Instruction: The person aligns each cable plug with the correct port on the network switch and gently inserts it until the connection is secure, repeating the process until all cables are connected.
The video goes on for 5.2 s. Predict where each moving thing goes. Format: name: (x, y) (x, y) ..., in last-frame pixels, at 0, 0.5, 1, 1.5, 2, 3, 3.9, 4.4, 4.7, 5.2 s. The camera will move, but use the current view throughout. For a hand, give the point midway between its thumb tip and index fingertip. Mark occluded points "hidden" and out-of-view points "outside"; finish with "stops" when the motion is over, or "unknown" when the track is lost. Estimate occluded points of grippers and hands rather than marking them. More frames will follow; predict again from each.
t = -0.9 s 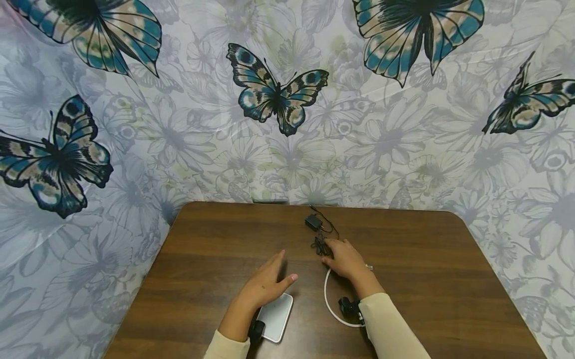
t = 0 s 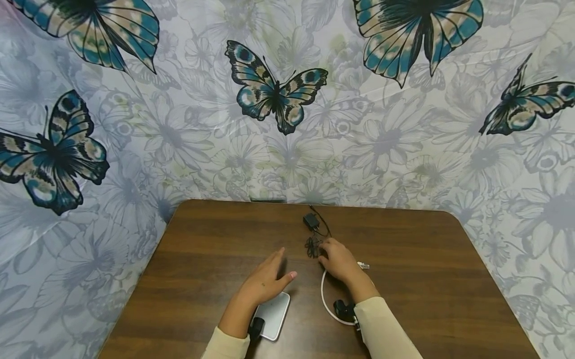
black power adapter with cord: (314, 242) (313, 245) (310, 247) (307, 249) (302, 249) (298, 254) (301, 254) (300, 254) (300, 255) (303, 257)
left hand: (288, 261) (290, 261) (292, 264) (294, 264) (298, 262) (301, 258) (300, 260) (297, 259) (296, 261) (300, 264)
right hand: (318, 254) (320, 251) (318, 250) (312, 251) (307, 256) (301, 261) (304, 261) (308, 261) (312, 254) (326, 239)

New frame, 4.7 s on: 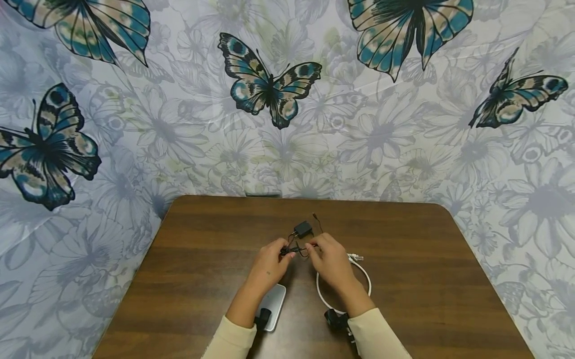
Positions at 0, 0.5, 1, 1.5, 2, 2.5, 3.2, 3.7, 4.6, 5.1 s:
black power adapter with cord: (296, 248) (299, 250) (299, 251) (300, 250) (302, 249) (304, 247) (307, 252) (308, 252) (310, 256) (312, 258)
left hand: (292, 254) (296, 257) (294, 258) (295, 257) (297, 248) (303, 251) (305, 260) (307, 261) (312, 266) (315, 269)
right hand: (307, 247) (321, 233) (328, 228) (327, 228) (319, 231) (310, 237) (331, 222) stops

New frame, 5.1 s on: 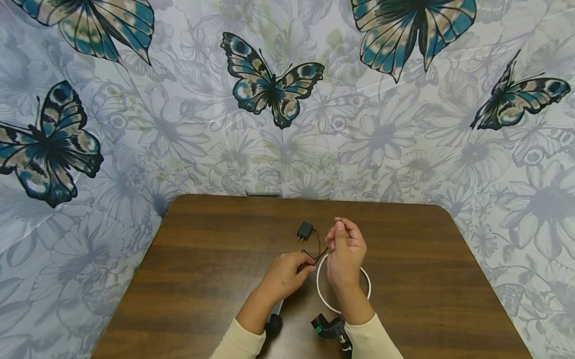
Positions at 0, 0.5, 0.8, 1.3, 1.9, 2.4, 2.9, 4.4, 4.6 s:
black power adapter with cord: (313, 257) (307, 264) (310, 266) stops
left hand: (315, 269) (311, 266) (305, 262) (298, 263) (293, 264) (287, 267) (283, 271) (279, 292) (279, 294)

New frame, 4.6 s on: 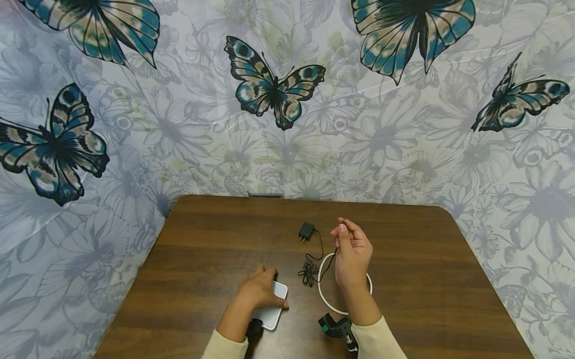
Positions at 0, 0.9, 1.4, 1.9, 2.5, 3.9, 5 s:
small white network switch: (270, 307) (269, 299) (269, 292) (270, 288) (270, 282) (276, 263) (281, 259)
left hand: (281, 294) (278, 292) (279, 286) (274, 285) (272, 283) (278, 254) (285, 252)
right hand: (340, 224) (340, 225) (340, 226) (341, 226) (341, 226) (330, 234) (319, 236)

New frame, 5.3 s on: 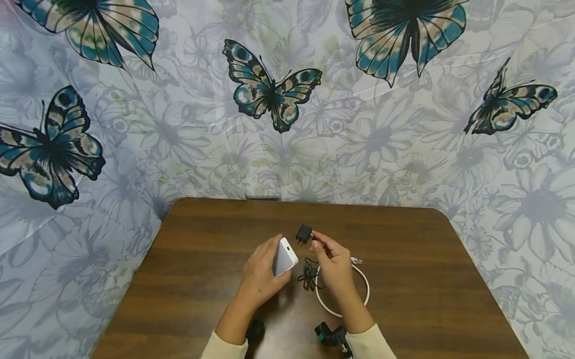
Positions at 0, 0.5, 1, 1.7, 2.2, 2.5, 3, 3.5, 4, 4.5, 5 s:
small white network switch: (280, 260) (281, 260) (282, 260) (282, 262) (282, 263) (281, 263) (282, 265) (282, 269) stops
left hand: (284, 255) (285, 253) (286, 254) (287, 255) (288, 256) (288, 257) (289, 261) (289, 264) stops
right hand: (313, 239) (307, 246) (296, 253) (295, 254) (295, 255) (295, 255) (295, 258) (295, 261) stops

